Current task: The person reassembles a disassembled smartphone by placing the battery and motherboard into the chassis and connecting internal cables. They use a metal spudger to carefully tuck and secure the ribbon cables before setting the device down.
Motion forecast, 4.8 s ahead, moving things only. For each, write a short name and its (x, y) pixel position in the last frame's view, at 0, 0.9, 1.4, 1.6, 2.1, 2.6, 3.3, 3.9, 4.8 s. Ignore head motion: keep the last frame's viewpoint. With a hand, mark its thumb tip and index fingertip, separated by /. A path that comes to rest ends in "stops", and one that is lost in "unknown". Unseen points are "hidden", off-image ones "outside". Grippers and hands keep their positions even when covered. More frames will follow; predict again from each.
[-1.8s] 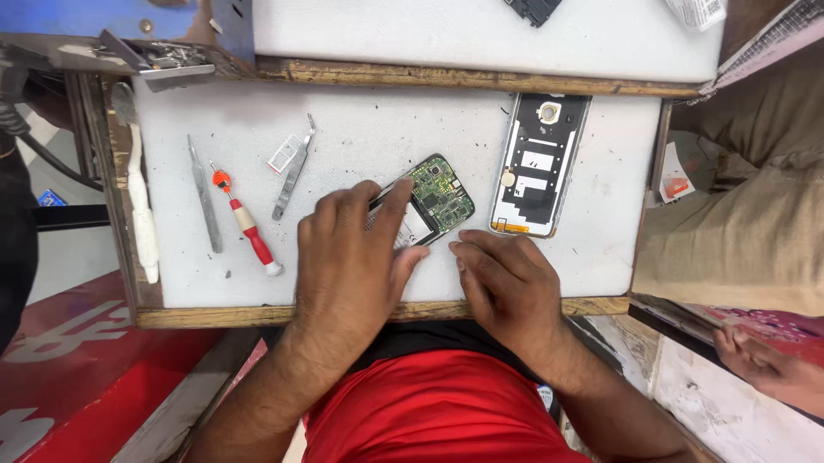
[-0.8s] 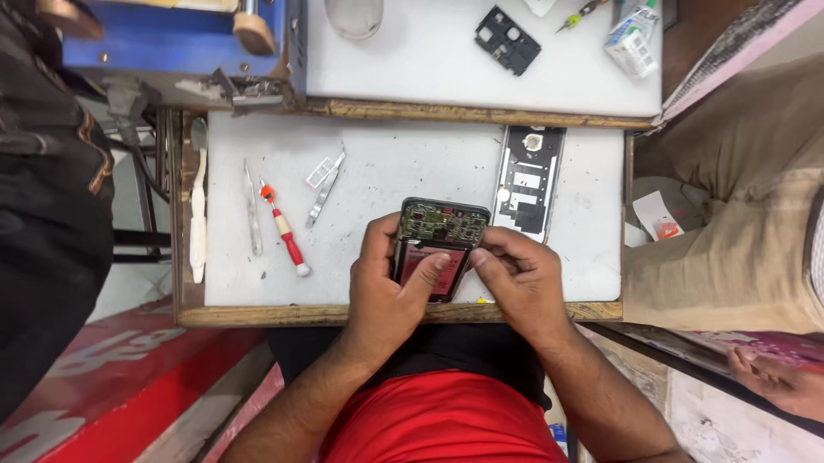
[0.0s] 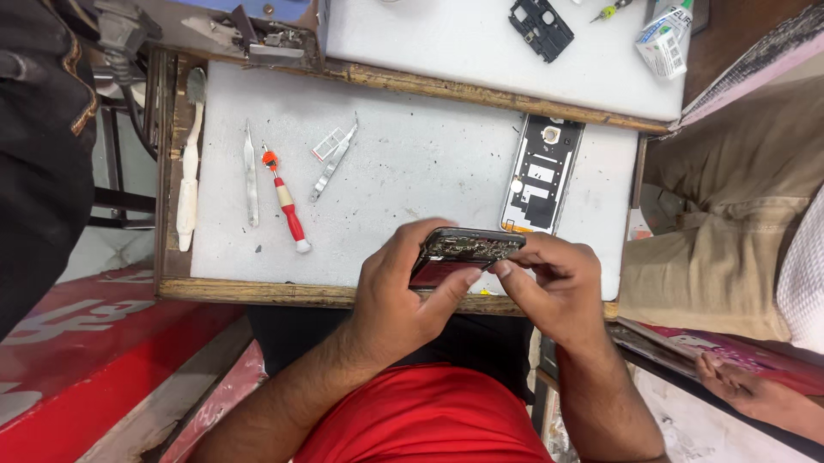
opened smartphone with green motherboard and battery: (463, 253) (486, 257) (476, 241) (476, 240) (479, 241) (490, 249) (483, 242) stops
left hand: (473, 272)/(448, 224) (490, 264)/(470, 235) (483, 251)/(460, 221) (481, 248)/(458, 218) (485, 251)/(462, 221) (490, 259)/(469, 233) (485, 251)/(463, 223) (481, 250)/(459, 218) (482, 245)/(459, 215)
right hand: (503, 266)/(498, 247) (513, 266)/(512, 248) (505, 257)/(512, 253) (503, 255)/(505, 253) (513, 255)/(537, 229) (516, 260)/(530, 229) (511, 253)/(522, 245) (515, 256)/(535, 235) (513, 253)/(523, 227)

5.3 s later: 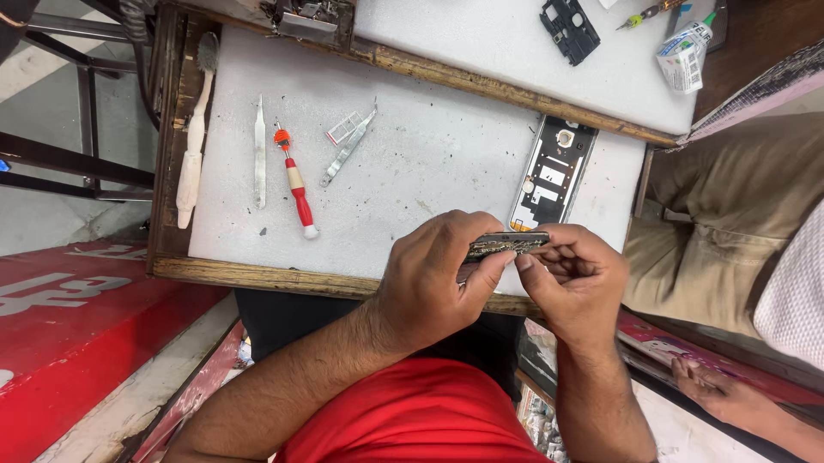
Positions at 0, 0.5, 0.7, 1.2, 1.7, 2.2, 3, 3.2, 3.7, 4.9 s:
opened smartphone with green motherboard and battery: (503, 244) (508, 246) (507, 245) (499, 250) (497, 257) (506, 260) (512, 261) (512, 260) (517, 259) (521, 256)
left hand: (507, 253)/(491, 224) (512, 256)/(495, 222) (511, 254)/(494, 221) (512, 261)/(488, 219) (514, 270)/(488, 220) (518, 273)/(495, 231) (517, 272)/(496, 241) (517, 270)/(500, 239) stops
right hand: (523, 256)/(535, 233) (533, 264)/(542, 235) (530, 260)/(540, 233) (524, 266)/(539, 239) (526, 274)/(539, 251) (527, 273)/(539, 253) (531, 279)/(539, 252) (530, 279)/(539, 251) (531, 275)/(540, 250) (531, 269)/(538, 248)

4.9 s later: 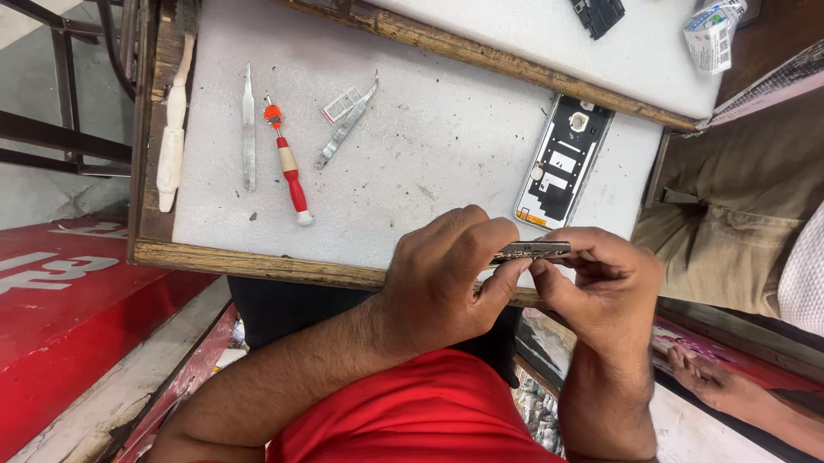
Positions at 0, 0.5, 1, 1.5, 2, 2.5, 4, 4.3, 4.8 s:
opened smartphone with green motherboard and battery: (528, 251) (525, 248) (507, 242) (506, 246) (535, 255) (547, 262) (487, 214) (482, 230) (477, 233)
left hand: (527, 264)/(510, 230) (526, 261)/(510, 227) (521, 252)/(505, 199) (517, 254)/(513, 209) (524, 263)/(527, 235) (524, 269)/(533, 244) (502, 224)/(491, 177) (508, 244)/(487, 193) (279, 145)/(263, 126)
right hand: (538, 263)/(546, 241) (534, 259)/(544, 238) (534, 260)/(541, 233) (534, 266)/(545, 234) (537, 268)/(548, 248) (539, 277)/(547, 256) (505, 237)/(505, 223) (505, 246)/(506, 243) (517, 224)/(513, 207)

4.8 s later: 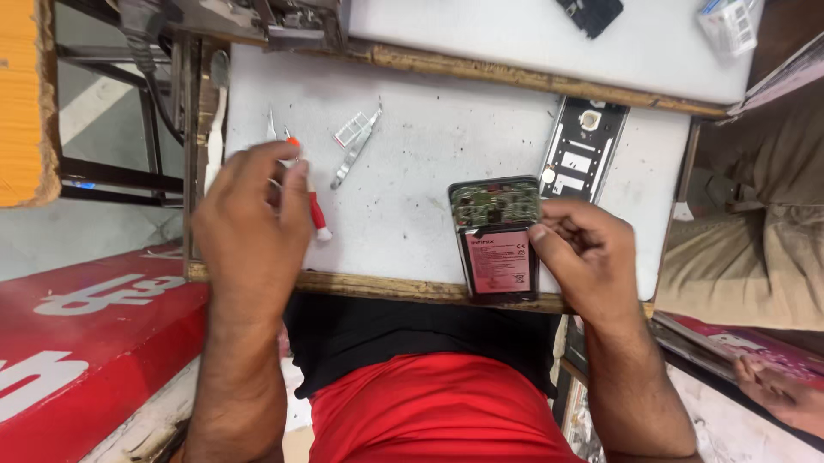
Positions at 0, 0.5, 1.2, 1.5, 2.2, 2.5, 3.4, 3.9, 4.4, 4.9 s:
opened smartphone with green motherboard and battery: (497, 240) (496, 242) (457, 240) stops
curved metal tweezers: (355, 149) (388, 137) (373, 220) (384, 234) (399, 243) (396, 244) (411, 227) stops
left hand: (309, 164)/(296, 148) (370, 156)/(366, 154) (380, 246)/(385, 217) (402, 240)/(400, 219) (416, 243)/(415, 228) (414, 243)/(414, 229) (418, 254)/(417, 233) (418, 258)/(418, 245) stops
right hand: (537, 231)/(533, 214) (525, 222)/(512, 208) (448, 215)/(441, 202) stops

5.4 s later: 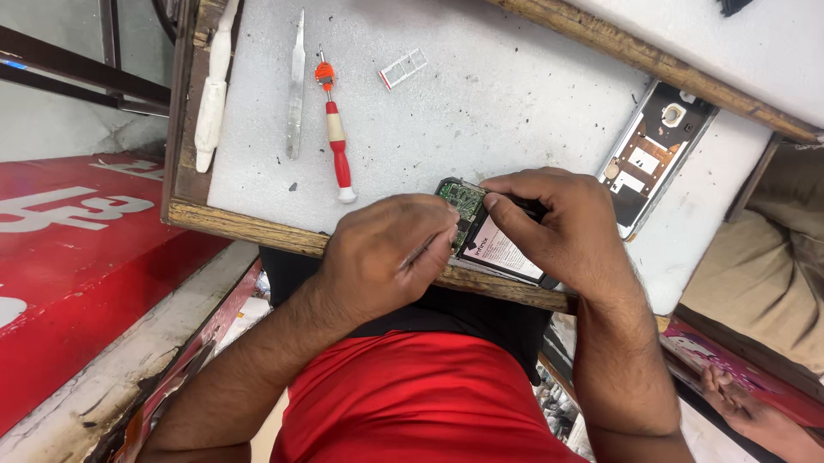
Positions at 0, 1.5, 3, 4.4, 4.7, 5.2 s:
opened smartphone with green motherboard and battery: (492, 234) (495, 236) (549, 243) (522, 197) (523, 212) (524, 223)
curved metal tweezers: (425, 247) (465, 228) (546, 269) (504, 287) (503, 285) (524, 296)
left hand: (449, 234)/(447, 219) (457, 250)/(462, 239) (546, 275)/(526, 245) (543, 286)/(540, 273) (532, 296)/(542, 277) (541, 299)/(550, 284)
right hand: (488, 202)/(483, 181) (492, 202)/(482, 182) (576, 239)/(574, 222) (611, 221)/(613, 178) (607, 231)/(611, 199) (609, 249)/(615, 219)

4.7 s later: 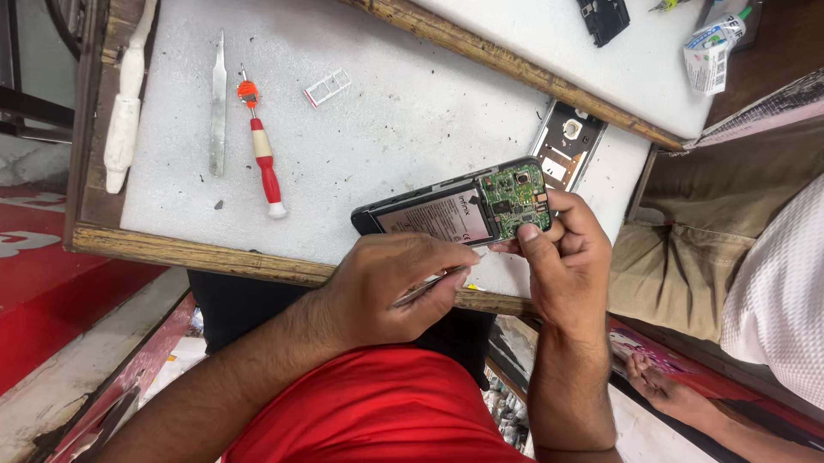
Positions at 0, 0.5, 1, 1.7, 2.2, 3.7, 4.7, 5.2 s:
opened smartphone with green motherboard and battery: (453, 212) (456, 222) (455, 221) (458, 218) (457, 221) (492, 208) (501, 214) (487, 227)
curved metal tweezers: (435, 279) (456, 287) (454, 287) (448, 283) (440, 297) (476, 220) (488, 231) (477, 210)
left hand: (462, 287)/(469, 268) (472, 289)/(477, 274) (473, 288)/(477, 273) (463, 292)/(468, 276) (465, 289)/(463, 273) (481, 239)/(449, 203) (482, 249)/(459, 200) (477, 255)/(455, 179)
right hand: (527, 224)/(528, 195) (530, 240)/(533, 212) (529, 244)/(533, 212) (518, 248)/(535, 209) (517, 247)/(532, 208) (495, 238)/(506, 199) (499, 240)/(502, 214) (497, 252)/(501, 206)

